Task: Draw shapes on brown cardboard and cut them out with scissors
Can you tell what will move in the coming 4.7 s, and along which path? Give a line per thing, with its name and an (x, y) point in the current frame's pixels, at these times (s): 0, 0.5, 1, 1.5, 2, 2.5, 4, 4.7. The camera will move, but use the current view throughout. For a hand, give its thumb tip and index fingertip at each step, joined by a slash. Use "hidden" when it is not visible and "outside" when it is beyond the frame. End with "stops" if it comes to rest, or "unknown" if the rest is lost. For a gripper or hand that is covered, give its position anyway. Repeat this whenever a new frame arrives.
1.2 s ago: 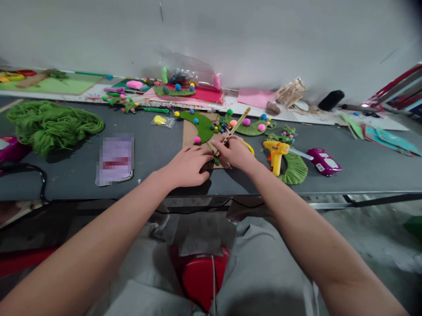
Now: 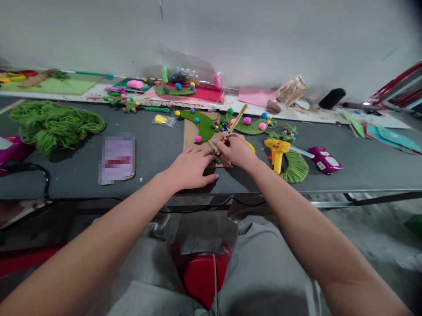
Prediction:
long yellow patterned pen: (232, 127) (233, 129) (231, 127) (227, 126) (229, 128) (229, 128) (241, 129) (235, 130)
right hand: (213, 141)/(218, 149) (213, 141)/(218, 149) (214, 141)/(218, 149) (213, 141)/(217, 148) (213, 142)/(217, 149) (212, 142)/(217, 148) (220, 141)/(227, 150) (216, 145)/(224, 153)

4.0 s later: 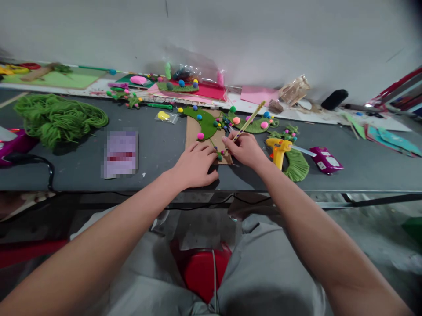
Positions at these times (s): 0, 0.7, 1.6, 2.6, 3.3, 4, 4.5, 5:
long yellow patterned pen: (245, 126) (238, 127) stops

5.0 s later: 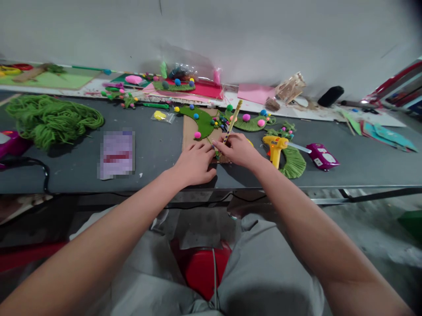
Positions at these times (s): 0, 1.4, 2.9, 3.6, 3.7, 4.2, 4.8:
long yellow patterned pen: (231, 125) (256, 134) (231, 135) (229, 134) (232, 132) (228, 132) (228, 132)

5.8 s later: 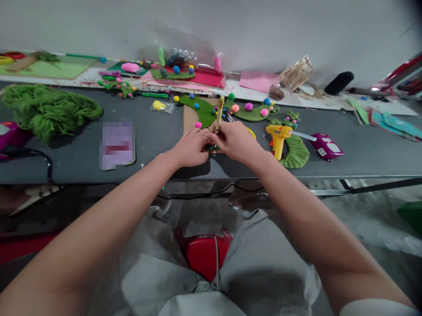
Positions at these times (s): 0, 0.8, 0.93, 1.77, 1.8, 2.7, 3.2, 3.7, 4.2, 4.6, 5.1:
long yellow patterned pen: (219, 118) (219, 116) (219, 115) (255, 110) (255, 110) (231, 113) (228, 113) (226, 112) stops
left hand: (214, 153)/(212, 144) (214, 153)/(212, 145) (214, 153)/(212, 145) (213, 153)/(213, 144) (213, 153)/(213, 144) (206, 160)/(212, 144) stops
right hand: (210, 136)/(214, 139) (210, 135)/(213, 139) (210, 135)/(213, 140) (230, 118)/(237, 129) (230, 118)/(238, 129) (212, 123)/(217, 131) stops

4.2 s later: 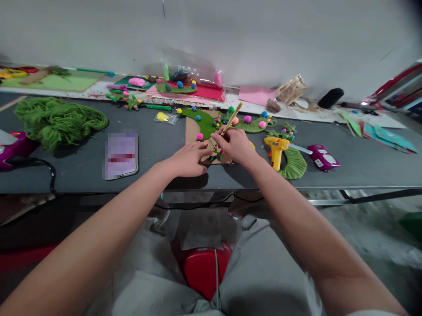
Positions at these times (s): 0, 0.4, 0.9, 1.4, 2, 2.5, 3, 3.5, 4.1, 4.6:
long yellow patterned pen: (228, 125) (224, 124) (225, 125) (225, 126) (226, 125) (225, 126) (228, 126) (247, 134) (231, 148) (233, 143)
right hand: (213, 135)/(218, 143) (212, 134)/(216, 141) (212, 136)/(215, 142) (212, 136)/(215, 141) (212, 137)/(215, 142) (210, 137)/(215, 144) (212, 135)/(217, 143) (223, 141)/(228, 147) (213, 151)/(217, 156) (214, 148)/(219, 155)

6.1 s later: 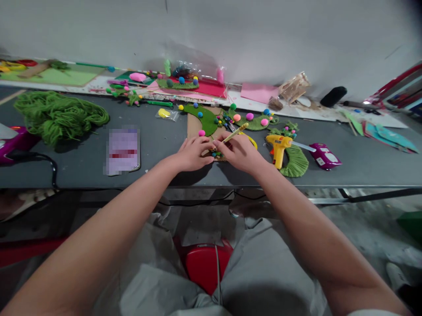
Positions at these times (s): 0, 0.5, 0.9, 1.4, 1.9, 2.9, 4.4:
long yellow patterned pen: (230, 137) (232, 134) (232, 133) (230, 124) (229, 120) (246, 129) (233, 116)
small green yarn star with pom-poms: (215, 153) (217, 153) (216, 152) (216, 152) (216, 151) (195, 137) (196, 135)
right hand: (216, 143)/(220, 149) (217, 141)/(221, 149) (217, 140)/(222, 148) (216, 135)/(222, 146) (216, 132)/(223, 143) (229, 127)/(230, 132) (205, 140)/(215, 142)

